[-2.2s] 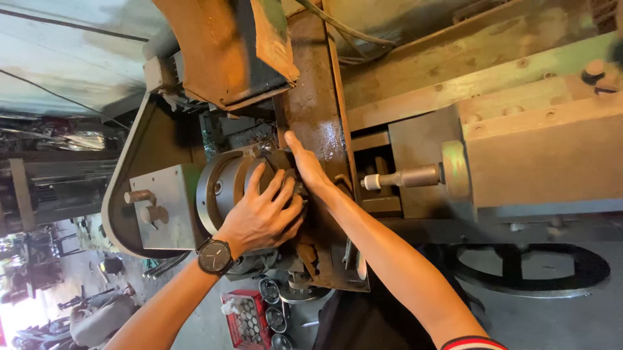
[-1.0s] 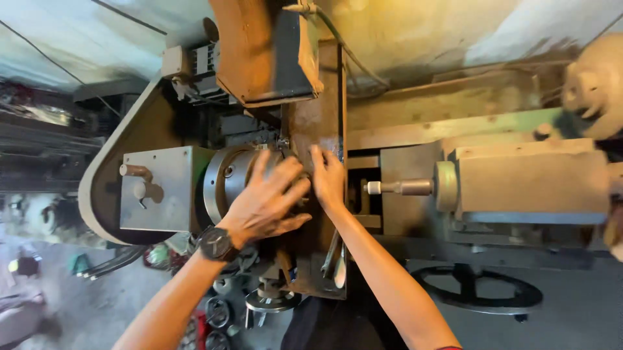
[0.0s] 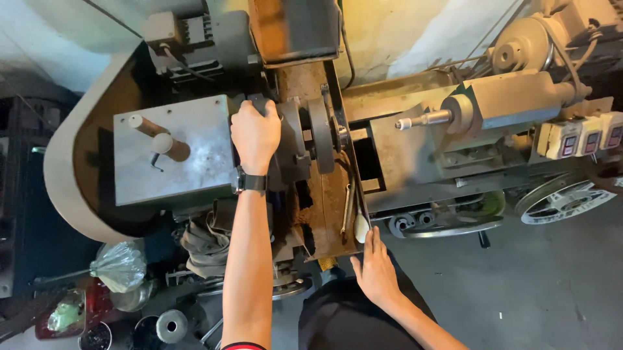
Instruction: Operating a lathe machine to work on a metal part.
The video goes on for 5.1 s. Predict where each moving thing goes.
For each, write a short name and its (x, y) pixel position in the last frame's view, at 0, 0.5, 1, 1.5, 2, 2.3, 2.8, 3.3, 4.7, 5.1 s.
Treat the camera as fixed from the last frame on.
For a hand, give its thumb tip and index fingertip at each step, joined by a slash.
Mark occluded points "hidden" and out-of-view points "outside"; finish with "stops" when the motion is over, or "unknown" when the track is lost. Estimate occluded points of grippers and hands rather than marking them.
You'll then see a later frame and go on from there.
bent metal bar: (354, 190) (358, 189) (357, 187) (353, 191) (339, 243) (331, 214) (310, 206) (306, 206) (348, 194) (334, 198)
small steel cylindrical plug: (343, 133) (343, 133) (343, 133) (343, 133) (343, 133) (343, 133) hidden hidden (352, 110) (169, 183)
round lathe chuck: (292, 141) (298, 139) (296, 137) (297, 139) (290, 142) (298, 147) (271, 143) stops
left hand: (271, 101)/(253, 106) (275, 104)/(254, 104) (275, 101)/(254, 101) (274, 104)/(253, 104) (277, 154)/(251, 137) (312, 137)/(311, 116) (335, 145)/(333, 129) (333, 145)/(329, 130) (358, 119)/(350, 108) (180, 174)/(164, 171)
right hand: (353, 258)/(372, 232) (346, 230)/(366, 212) (347, 229)/(364, 217) (358, 193)/(362, 205) (364, 276)/(340, 261) (351, 235)/(323, 225) (317, 216)/(308, 209) (314, 222)/(307, 215) (355, 233)/(357, 232) (349, 233)/(353, 213)

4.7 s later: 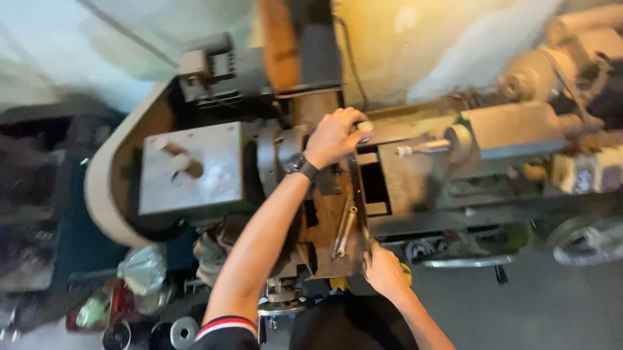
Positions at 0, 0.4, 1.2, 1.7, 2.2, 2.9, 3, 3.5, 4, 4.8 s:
small steel cylindrical plug: (364, 131) (189, 188) (320, 170) stops
green and grey hinged chuck guard: (300, 41) (300, 41) outside (299, 16) (294, 153) (298, 142) stops
large spoked handwheel: (465, 260) (465, 260) (465, 260) (465, 260) (465, 260) (458, 254) (469, 249) (461, 254) (464, 253) (485, 238)
sliding grinding spindle carriage with motor: (513, 131) (513, 131) (513, 131) (513, 131) (513, 131) (446, 154) (469, 146) (425, 154) (391, 153) (423, 127)
left hand: (370, 140)/(363, 129) (201, 181)/(189, 177) outside (280, 101)/(272, 62) (323, 255)/(274, 246) (476, 262)/(470, 240) (475, 263)/(468, 244) (467, 266)/(461, 255) (462, 258)/(455, 248) (489, 173)/(481, 153)
right hand: (365, 253)/(367, 252) (358, 252)/(363, 232) unknown

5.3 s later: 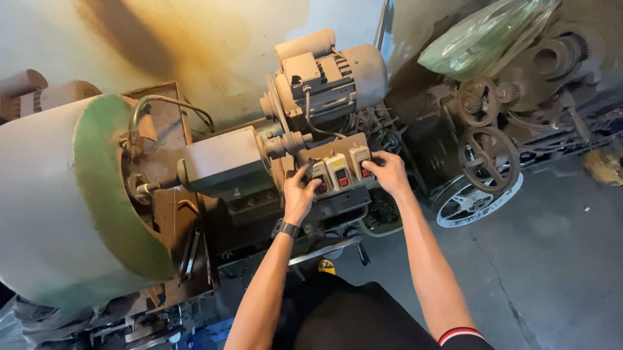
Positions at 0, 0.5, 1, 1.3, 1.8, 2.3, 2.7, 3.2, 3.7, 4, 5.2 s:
large spoked handwheel: (323, 249) (323, 249) (331, 255) (334, 256) (329, 259) (332, 256) (330, 256) (330, 258) (319, 261) (323, 260) (324, 255)
sliding grinding spindle carriage with motor: (224, 158) (224, 158) (240, 158) (243, 158) (234, 163) (233, 160) (241, 157) (238, 162) (225, 165) (237, 161) (228, 164)
left hand: (320, 181)/(310, 165) (307, 207)/(299, 188) (266, 202)/(259, 180) (271, 197)/(262, 170) (273, 197)/(260, 170) (272, 195)/(260, 169) (280, 191)/(267, 167) (275, 194)/(260, 171) (273, 192)/(260, 170) (276, 192)/(264, 169) (278, 189)/(265, 167)
right hand: (365, 163)/(368, 157) (390, 188)/(386, 191) (371, 252)/(378, 252) (365, 256)/(375, 249) (335, 276)/(340, 274) (308, 280)/(310, 282) (370, 256)/(374, 257) (303, 278)/(308, 287) (346, 263)/(348, 270) (368, 254)/(373, 262) (365, 257)/(364, 261)

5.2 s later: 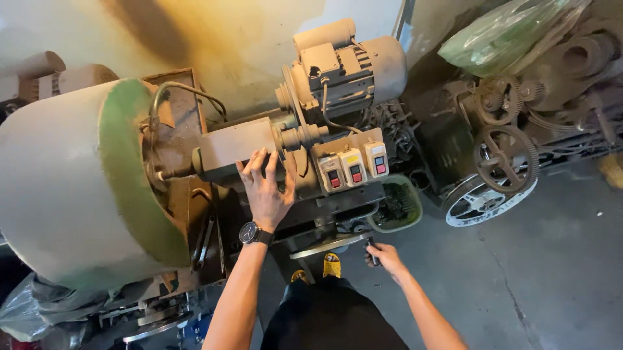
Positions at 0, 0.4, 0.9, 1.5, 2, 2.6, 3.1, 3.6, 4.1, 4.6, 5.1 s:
green and grey hinged chuck guard: (83, 185) (83, 185) (83, 185) (83, 185) (83, 185) (83, 185) (83, 185) (83, 185) (62, 198) outside (62, 35)
large spoked handwheel: (331, 244) (316, 248) (316, 248) (316, 248) (324, 259) (323, 266) (328, 267) (312, 266) stops
sliding grinding spindle carriage with motor: (237, 147) (235, 148) (235, 148) (235, 148) (235, 148) (228, 173) (259, 175) (265, 152) stops
left hand: (287, 175)/(275, 152) (301, 198)/(297, 175) (340, 213)/(342, 185) (342, 213)/(339, 186) (303, 266)/(304, 251) (300, 282)/(297, 268) (306, 277)/(304, 259) (215, 299)/(190, 289) (88, 291)/(29, 290) outside outside
right hand: (367, 247)/(366, 251) (366, 228)/(369, 227) (360, 208)/(368, 177) (362, 205)/(363, 180) (363, 273)/(373, 267) (282, 312)/(280, 308) (313, 277)/(317, 274) (381, 271)/(385, 269) (176, 315)/(177, 307) (143, 295)/(146, 287) (164, 254)/(165, 249)

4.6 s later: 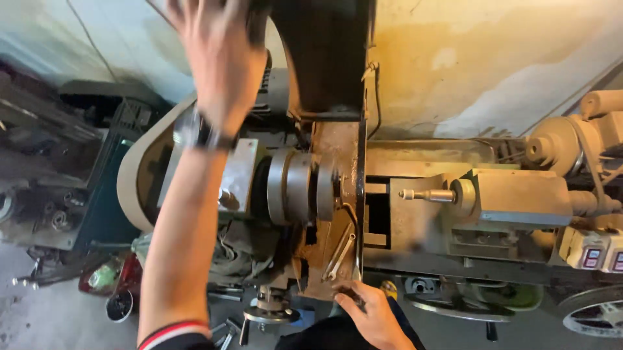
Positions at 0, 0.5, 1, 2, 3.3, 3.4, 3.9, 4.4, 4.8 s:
small steel cylindrical plug: (227, 198) (213, 205) (199, 212) (351, 250) (337, 203) stops
green and grey hinged chuck guard: (307, 49) (328, 48) (325, 99) stops
round lathe chuck: (300, 189) (300, 189) (300, 189) (300, 189) (292, 196) (293, 195) (296, 196) (317, 185) (304, 188)
left hand: (271, 23)/outside outside (214, 214)/(190, 200) (338, 248)/(347, 205) (272, 178)/(273, 166) (272, 178)/(272, 166) (272, 178)/(271, 167) (300, 190)/(299, 176) (338, 230)/(342, 201)
right hand: (337, 299)/(335, 291) (359, 266)/(356, 260) (315, 274)/(310, 271) (355, 263)/(355, 246) (339, 211)/(342, 197) (338, 213)/(340, 199) (337, 213)/(341, 199) (355, 177)/(336, 176) (340, 174)/(314, 183)

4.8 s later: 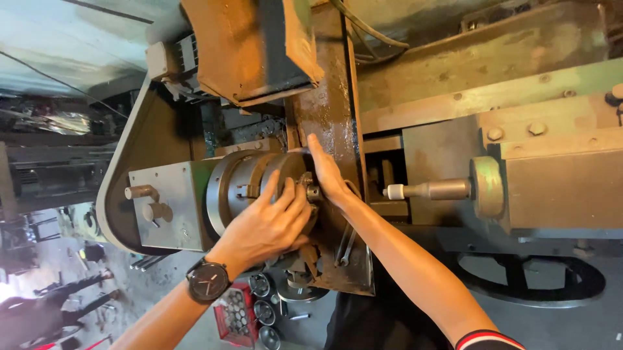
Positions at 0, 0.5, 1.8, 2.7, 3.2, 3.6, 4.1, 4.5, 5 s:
bent metal bar: (364, 222) (364, 222) (351, 214) (363, 211) (357, 254) (319, 230) (320, 231) (321, 235) (380, 210)
small steel cylindrical plug: (313, 193) (313, 193) (313, 193) (313, 193) (313, 193) hidden hidden hidden (289, 202)
round lathe chuck: (255, 192) (257, 189) (251, 199) (267, 184) (239, 213) (255, 180) stops
left hand: (305, 239)/(302, 199) (297, 216)/(305, 193) (214, 171)/(204, 159) (225, 170)/(213, 165) (209, 217)/(183, 201) (324, 181)/(327, 160) (320, 179)/(324, 166) (335, 181)/(325, 169) (299, 186)/(305, 170)
right hand: (315, 138)/(291, 154) (308, 143)/(290, 164) (343, 218)/(344, 208) (355, 249)/(364, 244) (353, 286)/(345, 275) (313, 255)/(305, 239) (313, 252)/(307, 242) (317, 263)/(306, 250) (371, 249)/(380, 233)

